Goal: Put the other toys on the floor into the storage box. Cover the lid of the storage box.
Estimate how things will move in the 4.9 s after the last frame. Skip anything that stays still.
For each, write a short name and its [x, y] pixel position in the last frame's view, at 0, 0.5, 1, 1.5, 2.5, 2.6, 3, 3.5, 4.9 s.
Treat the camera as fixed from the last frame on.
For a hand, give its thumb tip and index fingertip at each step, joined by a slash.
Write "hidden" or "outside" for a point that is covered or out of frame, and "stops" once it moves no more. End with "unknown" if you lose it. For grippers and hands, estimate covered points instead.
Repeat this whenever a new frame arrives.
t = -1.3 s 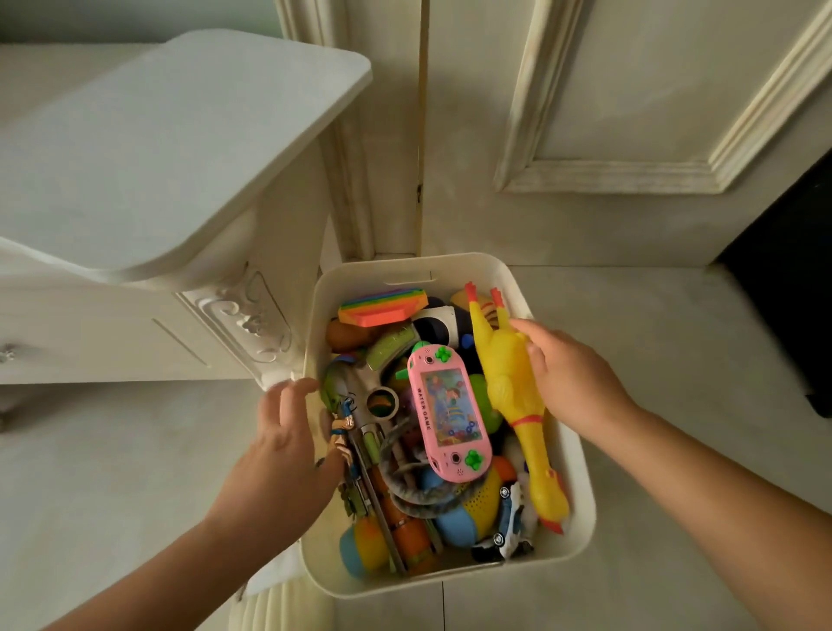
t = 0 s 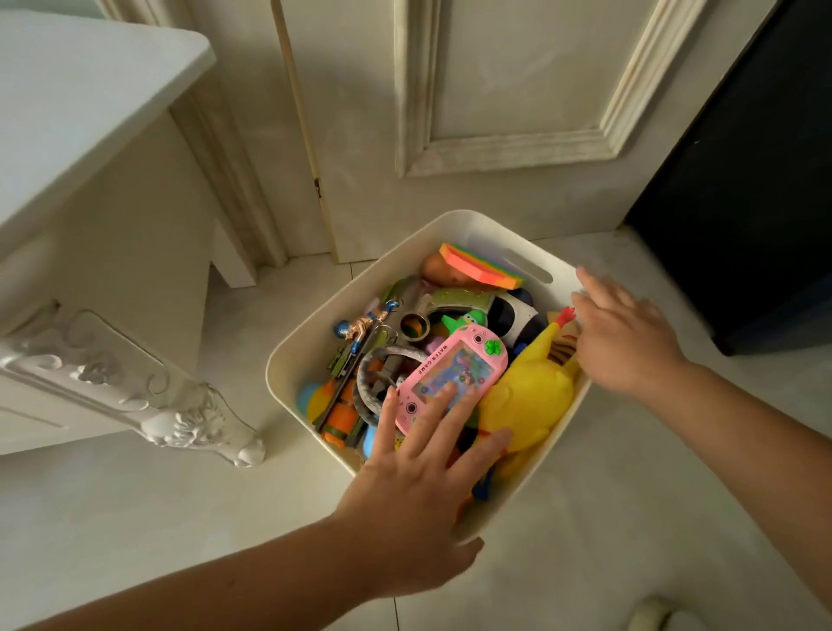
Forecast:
white plastic storage box: [432, 371] [480, 357] [480, 355] [493, 376] stops
white rectangular box lid: [71, 111] [71, 111] [71, 111] [71, 111] [71, 111] outside [140, 131] [478, 289] [485, 342]
left hand: [484, 569]/[497, 446] [389, 441]/[423, 337] [440, 383]/[425, 328] [426, 354]/[413, 285] outside outside outside [305, 345]/[323, 332] [356, 373]/[319, 378]
right hand: [588, 328]/[573, 300] [625, 407]/[610, 399] [549, 358]/[537, 314] [539, 307]/[547, 261] [178, 260]/[215, 252] [210, 260]/[246, 258] [340, 208]/[371, 239] [671, 317]/[669, 354] [647, 390]/[648, 385]

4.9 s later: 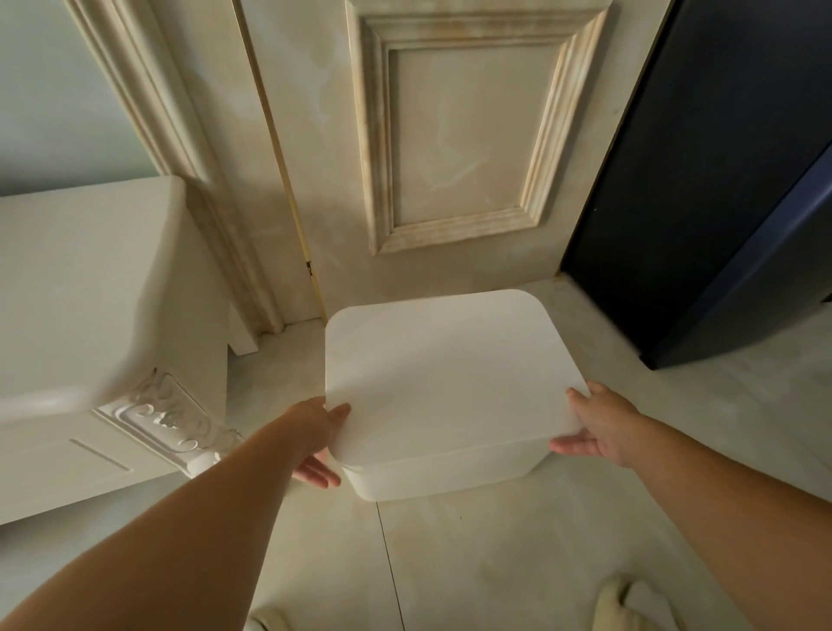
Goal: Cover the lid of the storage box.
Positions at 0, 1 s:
white rectangular box lid: [450, 375] [421, 315]
left hand: [353, 403]/[324, 413] [328, 348]/[326, 345]
right hand: [566, 394]/[571, 393] [517, 307]/[532, 305]

